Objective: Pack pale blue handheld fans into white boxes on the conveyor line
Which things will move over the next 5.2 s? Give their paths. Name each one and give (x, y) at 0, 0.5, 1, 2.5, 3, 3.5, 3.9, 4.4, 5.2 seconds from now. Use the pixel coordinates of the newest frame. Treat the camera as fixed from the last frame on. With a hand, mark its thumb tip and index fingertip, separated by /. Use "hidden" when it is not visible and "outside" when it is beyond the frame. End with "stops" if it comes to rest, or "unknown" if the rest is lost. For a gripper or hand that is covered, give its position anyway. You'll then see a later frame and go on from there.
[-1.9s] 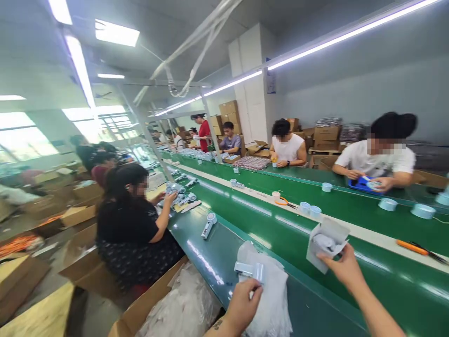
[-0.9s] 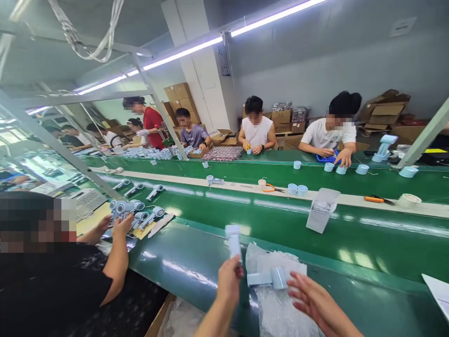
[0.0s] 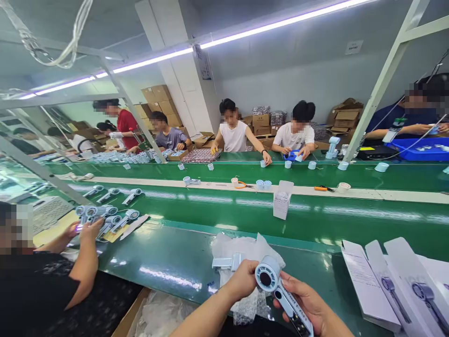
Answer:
white product box: hidden hidden (362, 280) (357, 270) (289, 247) (301, 264) (304, 279) (301, 272) (304, 269)
pale blue handheld fan: (281, 293) (294, 297) (293, 296) hidden (288, 223) (313, 248) (334, 266) (335, 268) hidden
bubble wrap bag: (270, 257) (278, 257) (282, 267) hidden (283, 223) (302, 244) (312, 257) (311, 256) (326, 272)
left hand: (268, 277)/(265, 284) (272, 264)/(273, 269) (259, 276)/(266, 271) unknown
right hand: (280, 283)/(271, 275) (284, 286)/(278, 267) (286, 281)/(285, 277) (333, 251)/(335, 241) (287, 258)/(287, 245) (304, 283)/(301, 256) (304, 294)/(303, 266) (293, 291)/(307, 240) (302, 286)/(300, 247)

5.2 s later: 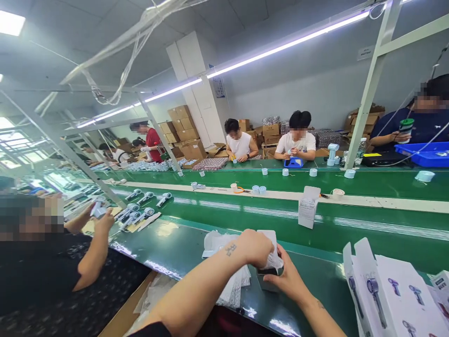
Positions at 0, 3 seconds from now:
left hand: (259, 265)/(265, 261) (198, 268)/(200, 267)

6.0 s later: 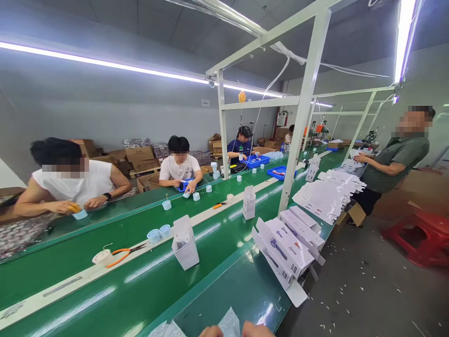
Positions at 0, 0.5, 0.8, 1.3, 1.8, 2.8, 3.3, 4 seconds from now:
white product box: (275, 255) (275, 255) (275, 252) (213, 277) (219, 320) (231, 328) (229, 313) (224, 325)
pale blue handheld fan: hidden hidden hidden (165, 266) (178, 315) (221, 297) (233, 320) outside
bubble wrap bag: hidden hidden hidden (167, 262) (181, 310) (222, 295) (234, 320) outside

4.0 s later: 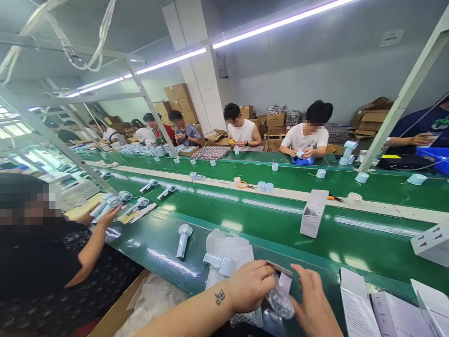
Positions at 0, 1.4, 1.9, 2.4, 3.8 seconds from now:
white product box: (281, 286) (266, 214) (249, 204) (261, 200) (261, 200)
pale blue handheld fan: (279, 301) (269, 212) hidden hidden hidden
pale blue handheld fan: (183, 240) (183, 240) (176, 239) (252, 244) (292, 314)
bubble wrap bag: (279, 302) (270, 212) (251, 199) hidden hidden
bubble wrap bag: hidden hidden hidden (238, 291) (275, 270)
left hand: (268, 290)/(273, 289) (200, 269)/(207, 262) (180, 254)/(179, 256) (251, 319)/(248, 296) (276, 276)/(265, 273)
right hand: (293, 299)/(291, 273) (261, 222)/(269, 213) (247, 213)/(255, 207) (258, 242)/(257, 247) (291, 296)/(281, 296)

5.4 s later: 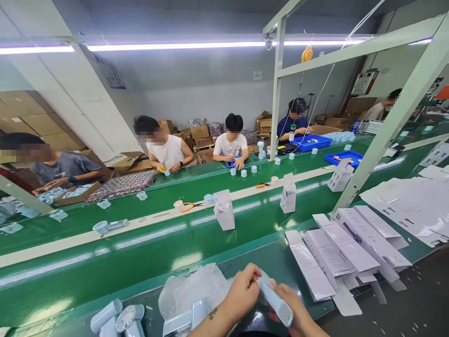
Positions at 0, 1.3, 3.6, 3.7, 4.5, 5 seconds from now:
white product box: (309, 267) (305, 261) (185, 232) (195, 226) stops
pale blue handheld fan: (188, 318) hidden (196, 326) (194, 326) (253, 285) (237, 317)
pale blue handheld fan: (274, 298) (248, 276) hidden hidden hidden hidden
bubble wrap bag: (257, 298) (251, 276) hidden hidden hidden hidden
bubble wrap bag: hidden hidden hidden hidden (208, 310) (199, 315)
left hand: (254, 285)/(259, 282) (250, 272)/(242, 275) outside/(184, 323) outside/(182, 332) outside/(223, 326) (209, 300)/(211, 305)
right hand: (267, 281)/(272, 297) (294, 261)/(292, 242) (189, 240)/(192, 229) (197, 252)/(202, 254) (249, 277)/(248, 284) (227, 302)/(228, 311)

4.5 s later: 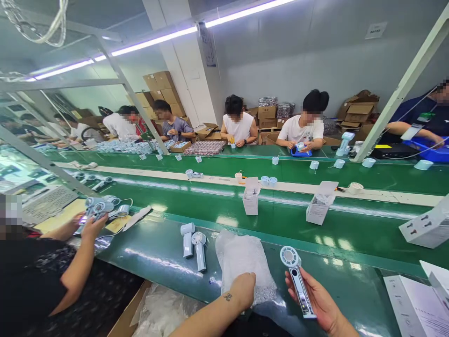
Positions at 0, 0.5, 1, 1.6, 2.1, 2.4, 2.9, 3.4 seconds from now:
white product box: (405, 307) (405, 307) (405, 307) (405, 307) (405, 307) (405, 307) (418, 317) (310, 247)
pale blue handheld fan: (297, 278) (278, 293) (285, 306) (293, 317) (303, 323) (302, 290) (312, 257) (321, 223)
bubble wrap bag: (247, 267) (246, 268) (255, 264) (270, 269) (287, 307) (306, 290) (314, 256) (322, 222)
left hand: (254, 294)/(256, 286) (256, 262)/(255, 267) (265, 267)/(267, 270) (284, 300)/(288, 297) (295, 299)/(293, 290) (300, 279)/(288, 269) unknown
right hand: (295, 269)/(291, 273) (272, 275)/(269, 281) (279, 289)/(268, 281) (286, 287)/(286, 289) (288, 291)/(292, 299) (317, 293)/(309, 286) (416, 281)/(437, 263) (311, 262)/(328, 235)

